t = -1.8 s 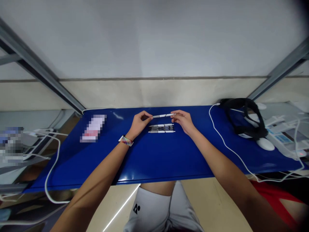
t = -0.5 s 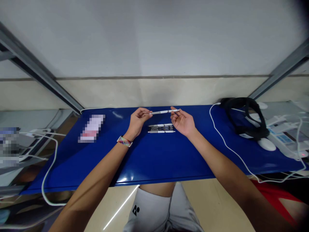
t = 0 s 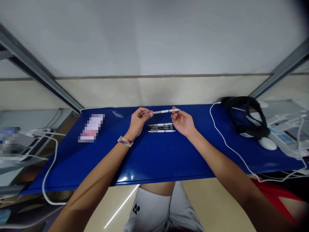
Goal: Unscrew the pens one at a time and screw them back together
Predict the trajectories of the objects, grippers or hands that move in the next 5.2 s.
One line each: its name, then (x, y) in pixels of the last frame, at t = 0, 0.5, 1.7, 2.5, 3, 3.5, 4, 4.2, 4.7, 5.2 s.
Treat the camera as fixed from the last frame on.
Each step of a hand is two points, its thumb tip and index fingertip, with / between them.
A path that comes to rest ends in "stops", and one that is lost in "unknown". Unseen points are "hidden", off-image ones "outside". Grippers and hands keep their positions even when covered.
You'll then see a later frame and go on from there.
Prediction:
white pen with grey grip: (165, 111) (165, 111) (165, 112) (165, 112) (165, 111) (165, 112) (164, 112) (164, 111) (162, 120) (162, 122)
left hand: (153, 115)/(149, 113) (151, 114)/(147, 107) (153, 115)/(148, 111) (153, 115)/(149, 112) (153, 116)/(149, 112) (153, 115)/(149, 112) (153, 116)/(149, 112) (152, 115)/(148, 111) (153, 121)/(156, 120) (151, 124)/(156, 124)
right hand: (177, 110)/(175, 108) (178, 109)/(174, 108) (178, 110)/(175, 108) (178, 110)/(176, 107) (178, 110)/(176, 107) (178, 109)/(176, 107) (178, 109)/(176, 107) (177, 108)/(173, 107) (170, 120)/(167, 119) (169, 121)/(167, 123)

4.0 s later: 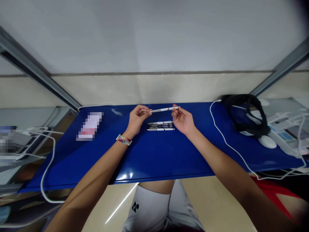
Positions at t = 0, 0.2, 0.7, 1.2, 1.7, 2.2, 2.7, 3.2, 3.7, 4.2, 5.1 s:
white pen with grey grip: (164, 110) (163, 109) (161, 118) (161, 121) stops
left hand: (152, 114)/(148, 110) (151, 113)/(147, 109) (152, 119)/(155, 119) (150, 122)/(155, 123) (153, 119)/(156, 118) (151, 114)/(155, 114) (151, 114)/(154, 117) (151, 114)/(154, 117) (151, 113)/(153, 117) stops
right hand: (177, 107)/(176, 105) (177, 105)/(172, 105) (169, 118)/(166, 117) (168, 119)/(166, 121) (168, 119)/(166, 121) (169, 116)/(165, 114) (168, 115)/(163, 117) (166, 117)/(162, 118) (167, 118)/(164, 116) (161, 128)/(160, 130) (162, 137)/(163, 136)

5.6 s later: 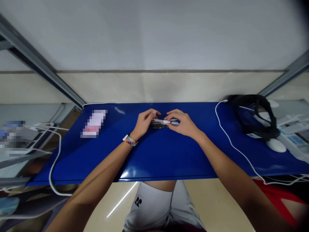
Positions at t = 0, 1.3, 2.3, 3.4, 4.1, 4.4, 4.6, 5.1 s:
white pen with grey grip: (166, 122) (166, 113) (165, 111) (169, 109) (171, 108) stops
left hand: (156, 110)/(161, 115) (157, 112)/(156, 118) (155, 110)/(155, 115) (152, 110)/(152, 109) (150, 108)/(150, 111) (150, 108)/(150, 111) stops
right hand: (168, 123)/(167, 123) (173, 112)/(174, 110) (175, 110)/(175, 109) (180, 107)/(180, 107) (185, 107)/(184, 106) stops

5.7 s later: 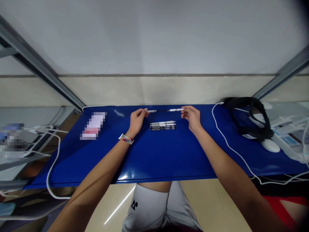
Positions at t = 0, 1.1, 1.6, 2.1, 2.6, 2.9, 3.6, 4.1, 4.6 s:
white pen with grey grip: (170, 110) (164, 114) (163, 114) (164, 114) (166, 111) stops
left hand: (147, 108)/(148, 116) (154, 115)/(154, 111) (152, 113)/(154, 111) (153, 113)/(154, 114) stops
right hand: (184, 109)/(182, 108) (173, 113)/(173, 112) (173, 113)/(173, 112) (174, 114)/(173, 112) (179, 109)/(174, 108) (178, 110)/(176, 107) stops

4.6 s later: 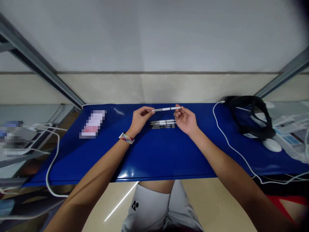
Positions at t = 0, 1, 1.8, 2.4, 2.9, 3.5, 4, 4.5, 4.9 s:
right hand: (180, 107)/(178, 105) (181, 107)/(179, 105) (181, 107)/(180, 104) (181, 107)/(179, 105) (181, 106)/(178, 106) (181, 107)/(179, 105) (181, 106)/(179, 106) (182, 104)/(179, 105) (174, 111)/(173, 109)

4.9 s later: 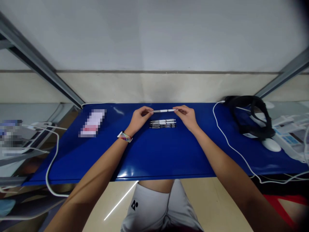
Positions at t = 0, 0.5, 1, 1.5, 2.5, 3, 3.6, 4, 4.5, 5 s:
white pen with grey grip: (164, 111) (163, 118) stops
left hand: (154, 113)/(154, 111) (152, 119)/(154, 119) (151, 119)/(153, 120) (153, 111)/(157, 114) (152, 112)/(156, 116) (152, 112)/(156, 117) (153, 112)/(157, 117) (145, 108)/(149, 112) (146, 108)/(149, 113) (148, 109)/(151, 113)
right hand: (174, 110)/(173, 109) (173, 116)/(170, 117) (173, 117)/(170, 118) (174, 113)/(170, 112) (170, 119)/(165, 118) (169, 119)/(164, 119) (167, 119)/(164, 119) (163, 129)/(161, 131) (163, 134)/(162, 133) (163, 133)/(165, 133)

